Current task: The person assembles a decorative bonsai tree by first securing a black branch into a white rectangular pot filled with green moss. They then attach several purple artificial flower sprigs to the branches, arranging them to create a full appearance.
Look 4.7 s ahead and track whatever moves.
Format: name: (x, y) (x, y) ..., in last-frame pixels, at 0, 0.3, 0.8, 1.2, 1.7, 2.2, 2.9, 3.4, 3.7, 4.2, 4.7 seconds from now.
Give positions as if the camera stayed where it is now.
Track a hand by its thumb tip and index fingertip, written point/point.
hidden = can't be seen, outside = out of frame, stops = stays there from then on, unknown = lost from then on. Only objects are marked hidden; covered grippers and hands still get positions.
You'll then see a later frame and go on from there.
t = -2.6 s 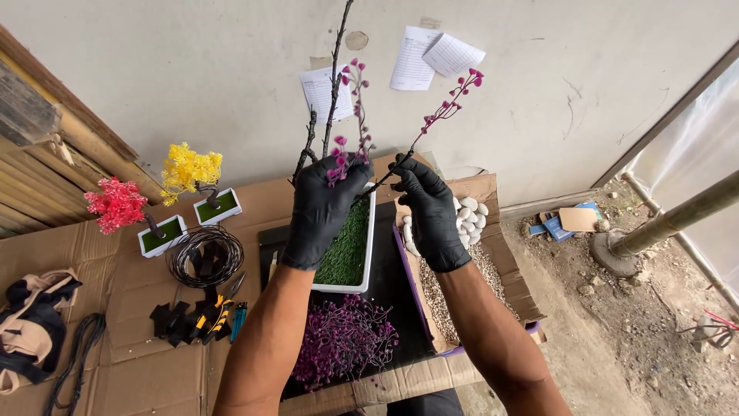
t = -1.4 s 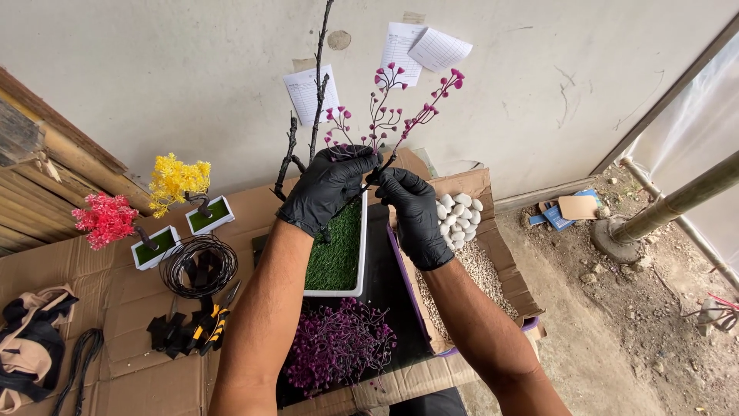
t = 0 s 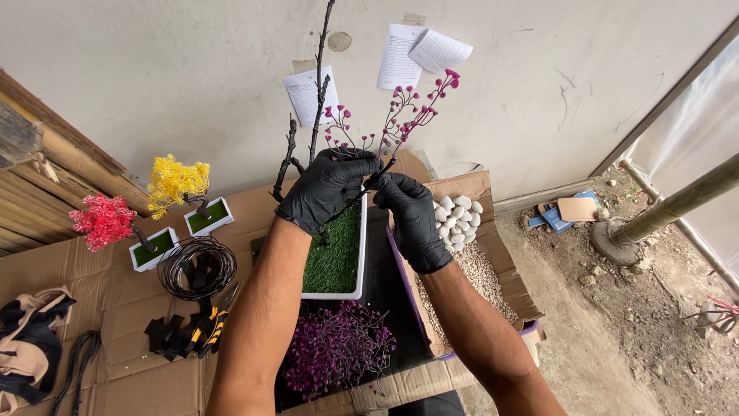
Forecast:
black bonsai branch: (314, 148) (313, 148) (313, 148) (312, 150) (311, 145) (305, 199) (305, 199) (305, 199) (305, 199) (305, 199) (307, 188)
purple flower sprig: (339, 127) (343, 127) (345, 131) (339, 133) (320, 129) (343, 273) (389, 257) (397, 271) (399, 249) (426, 195) (433, 159)
left hand: (384, 173)/(385, 169) (382, 173)/(382, 169) (389, 173)/(387, 169) (380, 176)/(382, 176) (361, 163)/(358, 147) (365, 288)/(371, 288) (353, 313)/(352, 293) (357, 301)/(351, 293) (372, 290)/(367, 285) (374, 241)/(366, 234) (370, 189)/(367, 179)
right hand: (375, 173)/(373, 182) (374, 173)/(373, 184) (376, 170)/(374, 184) (374, 171)/(373, 185) (380, 175)/(378, 179) (368, 279)/(378, 248) (380, 271)/(383, 273) (385, 292)/(384, 274) (375, 280)/(376, 285) (388, 226)/(387, 235) (379, 182)/(381, 184)

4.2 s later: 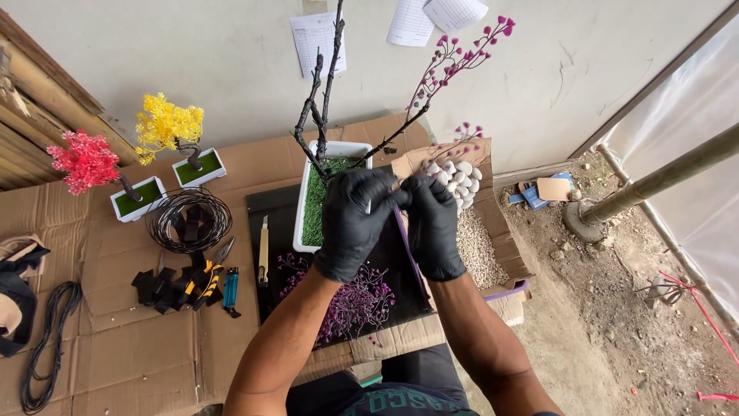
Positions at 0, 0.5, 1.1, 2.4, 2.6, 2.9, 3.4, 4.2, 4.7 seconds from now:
purple flower sprig: (456, 143) (463, 107) (464, 111) (469, 113) (473, 112) (474, 113) (471, 105) (461, 130) (469, 137)
left hand: (400, 188)/(395, 180) (396, 137)/(394, 126) (399, 138)/(396, 129) (405, 137)/(403, 131) (406, 137)/(403, 131) (407, 135)/(404, 129) (407, 136)/(402, 129) (392, 133)/(397, 125) (399, 135)/(401, 130)
right hand: (412, 175)/(410, 185) (405, 130)/(405, 133) (409, 130)/(409, 135) (414, 128)/(411, 135) (412, 131)/(413, 136) (411, 132)/(413, 137) (414, 132)/(415, 138) (391, 135)/(405, 136) (401, 131)/(407, 144)

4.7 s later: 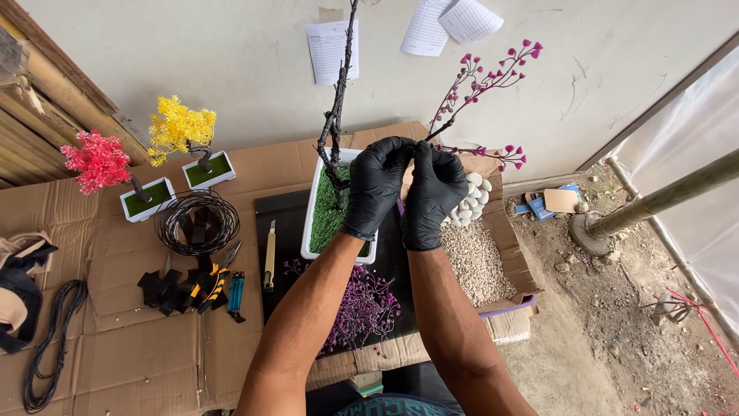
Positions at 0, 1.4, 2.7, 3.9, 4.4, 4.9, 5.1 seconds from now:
black bonsai branch: (335, 143) (341, 148) (341, 148) (341, 148) (341, 148) (341, 148) (355, 122)
purple flower sprig: hidden hidden (316, 285) (366, 233) (369, 227) (359, 113) (369, 111)
left hand: (414, 148)/(417, 143) (350, 294)/(341, 278) (318, 279)/(303, 271) (407, 275)/(404, 266) (427, 246)/(421, 239) (410, 140)/(402, 129) (411, 142)/(406, 136)
right hand: (417, 143)/(422, 157) (383, 326)/(383, 300) (349, 284)/(347, 271) (398, 267)/(407, 268) (413, 266)/(428, 255) (408, 168)/(419, 158) (399, 161)/(409, 155)

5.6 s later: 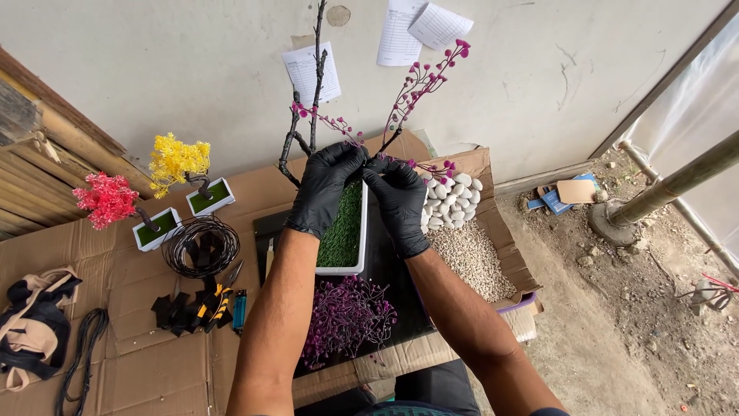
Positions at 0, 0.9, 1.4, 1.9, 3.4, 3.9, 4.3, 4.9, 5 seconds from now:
black bonsai branch: (313, 136) (312, 132) (312, 133) (312, 136) (315, 136) (315, 139) (319, 165) stops
purple flower sprig: (327, 120) (340, 109) (344, 107) (342, 113) (344, 111) (350, 115) stops
left hand: (367, 147)/(366, 145) (371, 146)/(372, 150) (370, 146)/(369, 153) (369, 149)/(368, 155) (370, 170)/(373, 157) (374, 160)/(369, 146) (357, 205)/(356, 186) (335, 342)/(326, 325) (341, 343)/(332, 323)
right hand: (358, 168)/(370, 160) (358, 168)/(370, 165) (359, 165)/(370, 163) (361, 165)/(371, 162) (359, 169)/(370, 164) (362, 179)/(373, 173) (374, 243)/(379, 238) (369, 323)/(365, 307) (364, 319)/(360, 308)

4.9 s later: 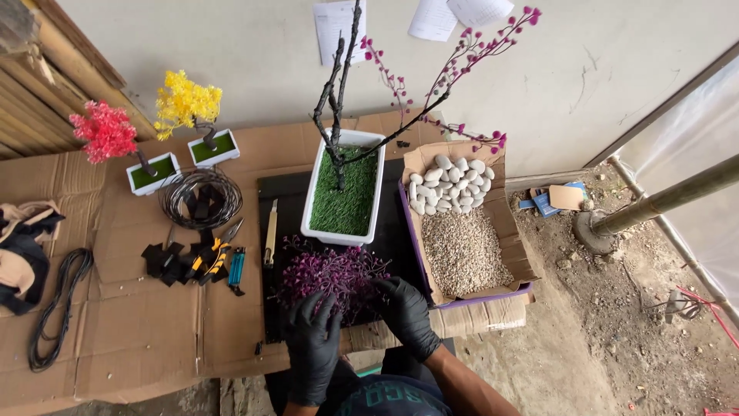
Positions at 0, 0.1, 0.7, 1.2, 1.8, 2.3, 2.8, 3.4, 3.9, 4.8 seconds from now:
black bonsai branch: (335, 133) (335, 133) (335, 133) (335, 133) (335, 133) (335, 133) (335, 133) (335, 133) (335, 133) (339, 115)
purple flower sprig: hidden hidden hidden hidden hidden (363, 281) (374, 283) (397, 290) (451, 283) (471, 147)
left hand: (338, 311)/(332, 292) (343, 312)/(339, 292) (352, 296)/(333, 277) (324, 273)/(294, 256) (332, 274)/(346, 282) (335, 281)/(345, 287) (345, 280)/(333, 278) (380, 301)/(374, 297) (396, 273)/(391, 270) (410, 133)/(406, 120)
right hand: (371, 296)/(370, 280) (368, 292)/(365, 281) (389, 260)/(391, 257) (397, 258)/(395, 249) (378, 275)/(378, 266) (381, 282)/(382, 280) (371, 304)/(373, 311) (376, 294)/(377, 292) (393, 265)/(397, 271) (421, 134)/(418, 134)

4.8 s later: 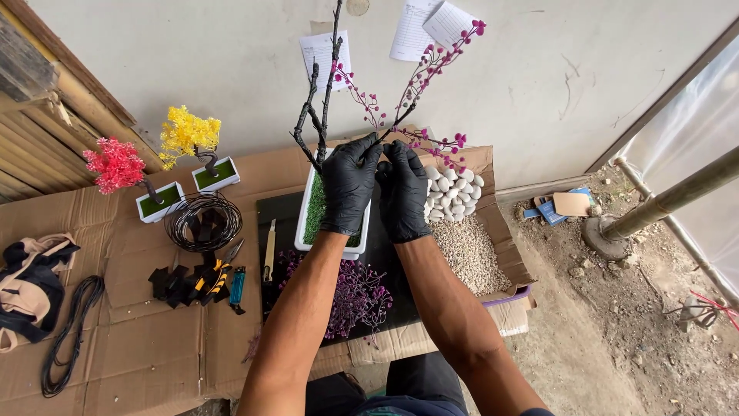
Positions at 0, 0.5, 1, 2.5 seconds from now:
black bonsai branch: (322, 136) (323, 135) (321, 138) (314, 152)
purple flower sprig: (434, 153) (433, 147) (436, 150) (416, 161)
left hand: (381, 145)/(377, 133) (380, 142)/(377, 132) (381, 145)/(379, 136) (352, 301)/(360, 293)
right hand: (392, 146)/(391, 147) (387, 141)/(387, 142) (388, 144)/(389, 146) (384, 308)/(380, 320)

